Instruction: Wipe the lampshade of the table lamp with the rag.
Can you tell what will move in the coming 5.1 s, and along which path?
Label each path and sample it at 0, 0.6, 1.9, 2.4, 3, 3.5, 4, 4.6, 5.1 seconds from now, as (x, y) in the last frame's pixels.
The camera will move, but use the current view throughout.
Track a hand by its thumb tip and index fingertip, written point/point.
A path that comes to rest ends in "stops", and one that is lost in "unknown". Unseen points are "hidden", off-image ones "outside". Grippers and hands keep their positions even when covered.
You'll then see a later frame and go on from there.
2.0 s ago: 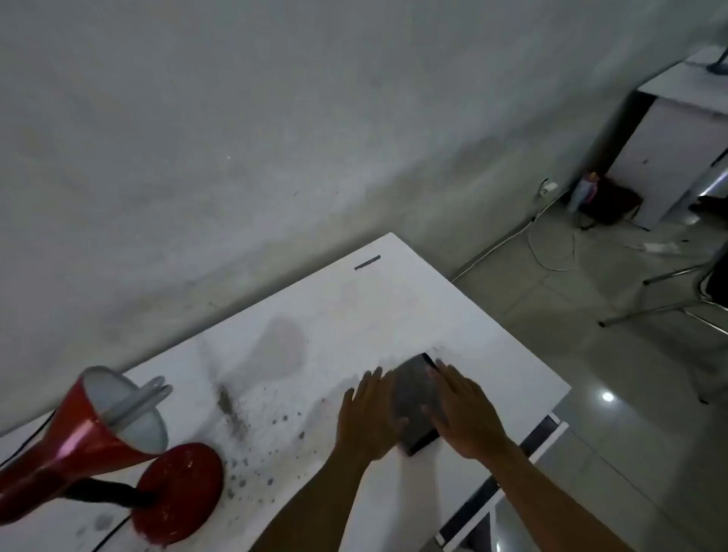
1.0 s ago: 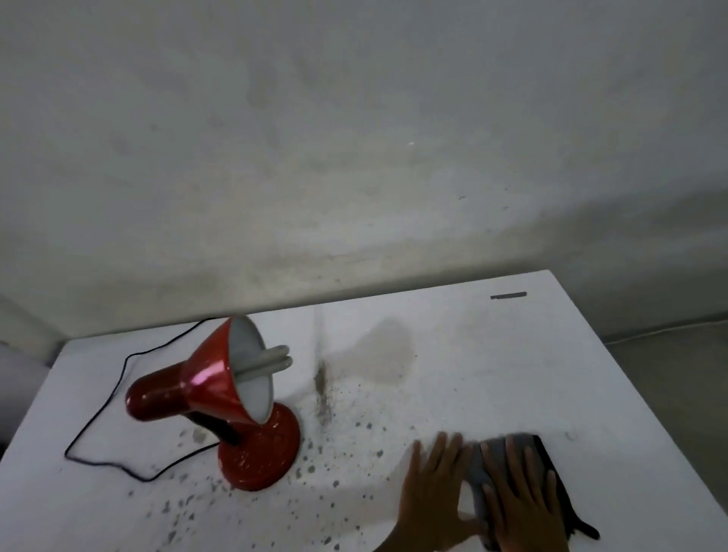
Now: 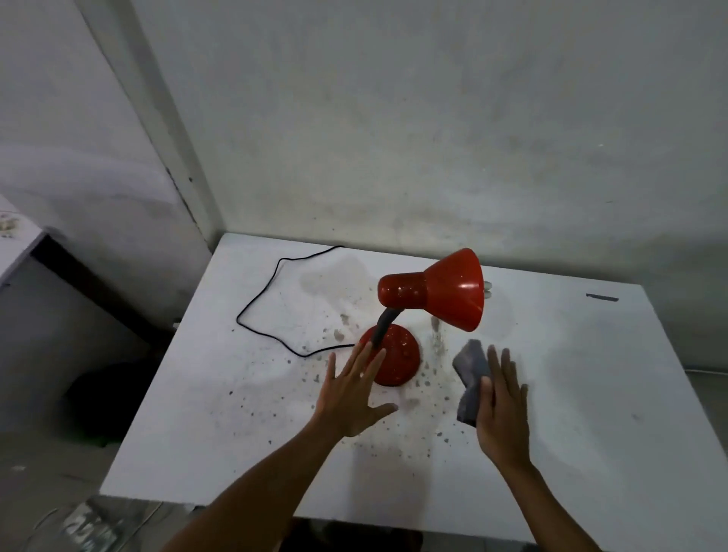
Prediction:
gray rag with black trim: (472, 381) (420, 282) (445, 286) (463, 290) (469, 307) (472, 308) (475, 311) (474, 312) (469, 303)
red gooseneck table lamp: (419, 305) (388, 325) (397, 312) (409, 306) (423, 311) stops
left hand: (400, 404)/(382, 348) (406, 311)/(400, 288) (395, 293)/(399, 288) (395, 292)/(400, 289) (428, 296)/(426, 291) (415, 293)/(426, 309) (423, 291)/(432, 307) (421, 290)/(430, 304) (421, 291)/(429, 301)
right hand: (485, 375)/(491, 345) (401, 293)/(399, 253) (420, 297)/(430, 263) (448, 284)/(460, 253) (461, 298)/(472, 276) (451, 300)/(463, 277) (467, 307)/(477, 279) (453, 324)/(469, 282) (444, 302)/(455, 275)

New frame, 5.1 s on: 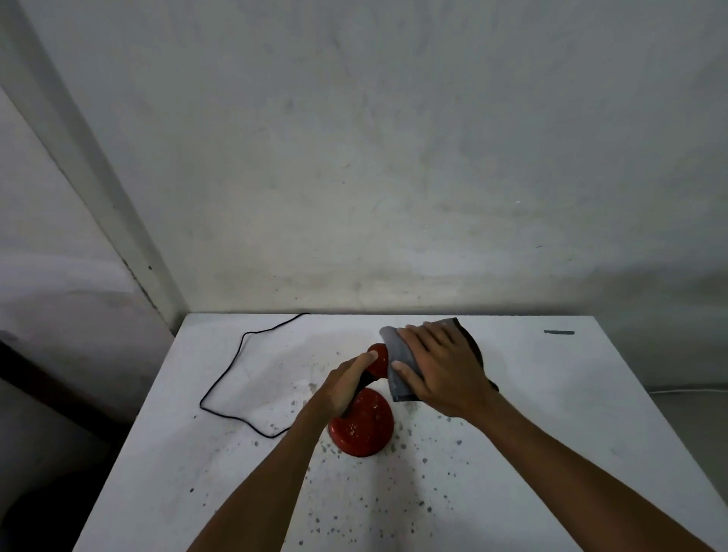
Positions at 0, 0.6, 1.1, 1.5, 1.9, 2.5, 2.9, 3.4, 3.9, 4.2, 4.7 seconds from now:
gray rag with black trim: (421, 357) (429, 364) (409, 358) (432, 364) (411, 360) (436, 362) (433, 362) (431, 369) (433, 371) (406, 370) (416, 369)
red gooseneck table lamp: (380, 369) (384, 371) (373, 374) (391, 370) (387, 372) (395, 371) (396, 370) (395, 372) (394, 372) (383, 373) (385, 373)
right hand: (396, 360)/(406, 331) (405, 393)/(422, 337) (377, 378)/(398, 334) (414, 385)/(426, 331) (388, 370)/(397, 345) (417, 385)/(432, 329) (405, 347)/(409, 343) (407, 350)/(409, 345) (413, 354)/(415, 341) (386, 355)/(392, 344) (394, 363)/(399, 343)

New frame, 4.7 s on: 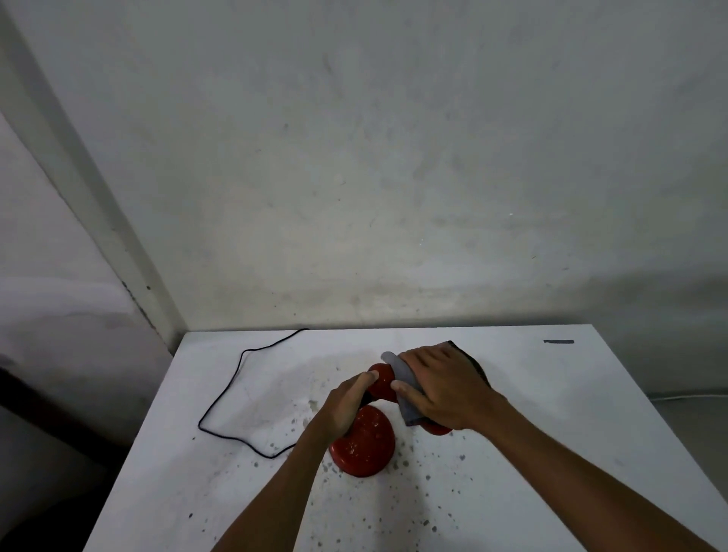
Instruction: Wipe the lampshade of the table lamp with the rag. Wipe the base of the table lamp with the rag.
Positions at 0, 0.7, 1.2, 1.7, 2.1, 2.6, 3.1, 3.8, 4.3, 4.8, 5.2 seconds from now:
gray rag with black trim: (415, 385) (438, 385) (438, 382) (424, 378) (417, 382) (453, 385) (416, 394) (373, 387) (389, 387) (389, 385) (382, 386)
red gooseneck table lamp: (384, 389) (394, 389) (396, 388) (393, 386) (389, 389) (400, 391) (386, 393) (426, 398) (424, 399) (422, 400) (411, 396)
left hand: (377, 369)/(385, 388) (375, 371)/(384, 387) (377, 370)/(385, 388) (374, 369)/(380, 382) (372, 369)/(381, 382) (377, 370)/(381, 384) (428, 420)/(435, 402) (339, 387)/(316, 361) (390, 381)/(376, 351) (395, 381)/(384, 353) (362, 371)/(375, 352)
right hand: (393, 379)/(398, 358) (412, 415)/(433, 354) (417, 409)/(428, 350) (402, 403)/(398, 374) (396, 409)/(392, 375) (438, 366)/(424, 349) (429, 370)/(411, 349) (432, 369)/(430, 354) (433, 371)/(429, 364) (432, 372)/(430, 364) (419, 380)/(426, 367)

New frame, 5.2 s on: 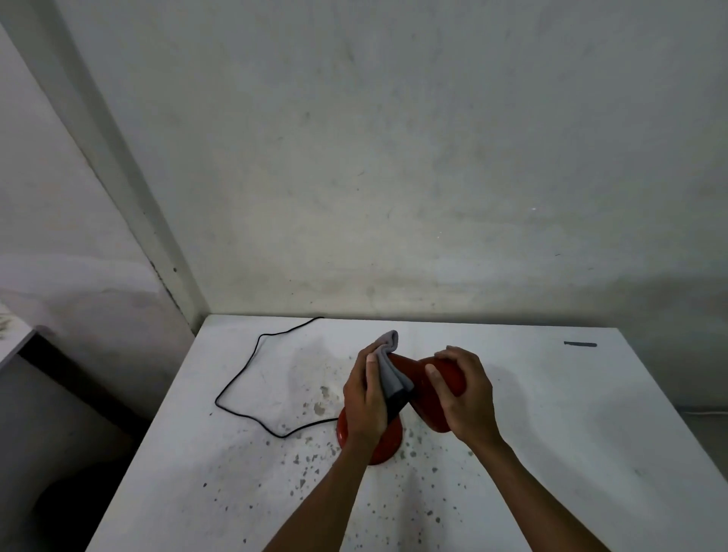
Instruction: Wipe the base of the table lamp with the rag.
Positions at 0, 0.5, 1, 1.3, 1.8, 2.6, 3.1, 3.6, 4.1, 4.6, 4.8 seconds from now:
gray rag with black trim: (390, 373) (396, 373) (399, 370) (379, 380) (392, 375) (382, 365) (419, 378) (408, 382) (424, 386) (420, 380) (442, 391)
red gooseneck table lamp: (419, 385) (424, 386) (426, 386) (409, 384) (419, 383) (441, 387) (375, 404) (385, 446) (371, 436) (377, 392) (394, 381)
left hand: (371, 357)/(385, 340) (382, 358)/(389, 342) (389, 360)/(395, 347) (366, 358)/(384, 348) (373, 360)/(388, 343) (432, 384)/(425, 352) (461, 400)/(458, 366) (402, 378)/(383, 338) (382, 370)/(394, 370) (374, 354)/(399, 367) (375, 358)/(404, 378)
right hand: (428, 370)/(436, 358) (426, 373)/(433, 355) (425, 373)/(432, 357) (425, 372)/(432, 356) (423, 371)/(432, 355) (468, 354)/(448, 338) (468, 350)/(454, 336) (439, 362)/(446, 348) (461, 360)/(460, 358) (399, 400)/(422, 352) (432, 402)/(448, 352)

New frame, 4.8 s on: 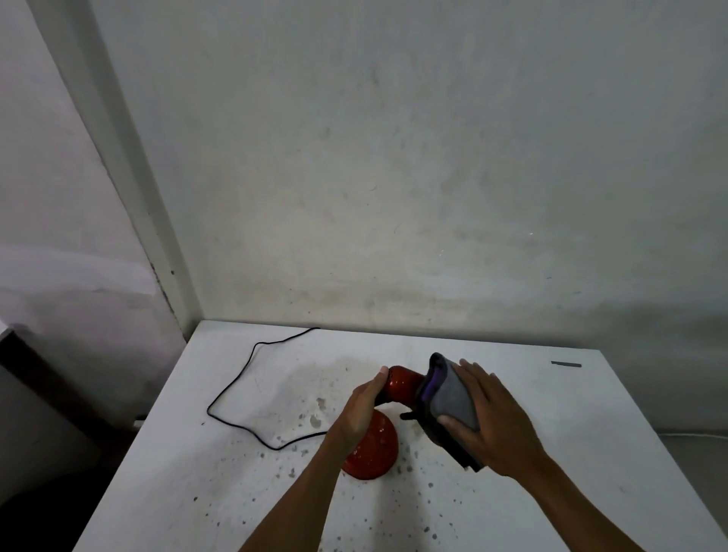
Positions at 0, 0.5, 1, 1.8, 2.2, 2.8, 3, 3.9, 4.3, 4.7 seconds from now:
gray rag with black trim: (448, 405) (441, 410) (406, 497) (372, 466) (370, 468) (377, 454) (376, 447) (400, 506) (393, 491) (397, 515)
red gooseneck table lamp: (398, 394) (396, 396) (406, 400) (418, 392) stops
left hand: (384, 370)/(410, 391) (383, 376)/(397, 393) (354, 429)/(354, 419) (343, 444)/(333, 417) (341, 446)/(335, 421) (340, 448)/(339, 429) (340, 449)/(341, 429) (361, 486)/(353, 452) (352, 476)/(355, 448) (352, 474)/(354, 447)
right hand: (440, 415)/(454, 367) (439, 414)/(440, 371) (401, 493)/(405, 442) (371, 470)/(380, 427) (350, 473)/(370, 421) (362, 458)/(371, 414) (357, 450)/(363, 405) (384, 516)/(382, 465) (376, 497)/(378, 446) (379, 529)/(379, 475)

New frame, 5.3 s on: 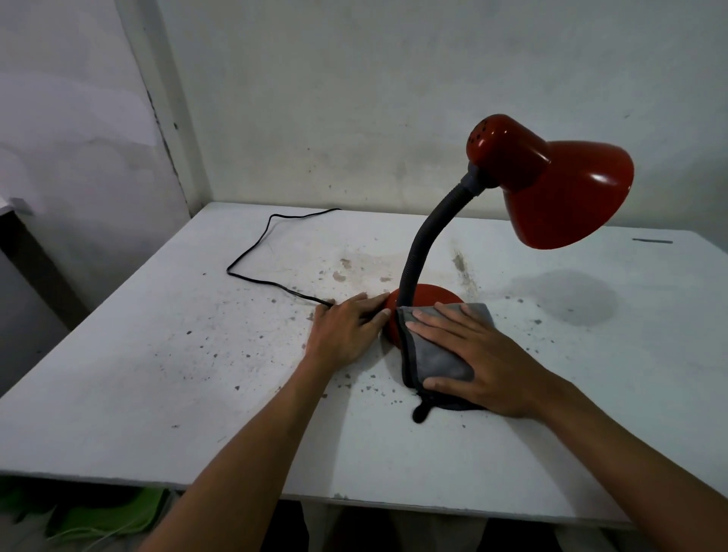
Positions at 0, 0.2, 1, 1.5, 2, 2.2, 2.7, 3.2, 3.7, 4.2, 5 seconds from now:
gray rag with black trim: (441, 355) (456, 358) (450, 330) (447, 341) (416, 358) (410, 357) (450, 350) (445, 314) (450, 331) (443, 313) (486, 355)
left hand: (386, 303)/(387, 288) (387, 305)/(388, 287) (382, 306)/(388, 285) (372, 306)/(388, 285) (369, 306)/(387, 289) (365, 305)/(388, 288) (389, 318)/(389, 288) (393, 326)/(387, 287) stops
right hand: (423, 379)/(413, 314) (441, 380)/(428, 316) (430, 334)/(420, 288) (424, 352)/(421, 298) (388, 372)/(385, 315) (377, 365)/(379, 310) (432, 358)/(431, 302) (417, 300)/(410, 275) (436, 329)/(424, 289) (420, 305)/(399, 286) (481, 340)/(458, 313)

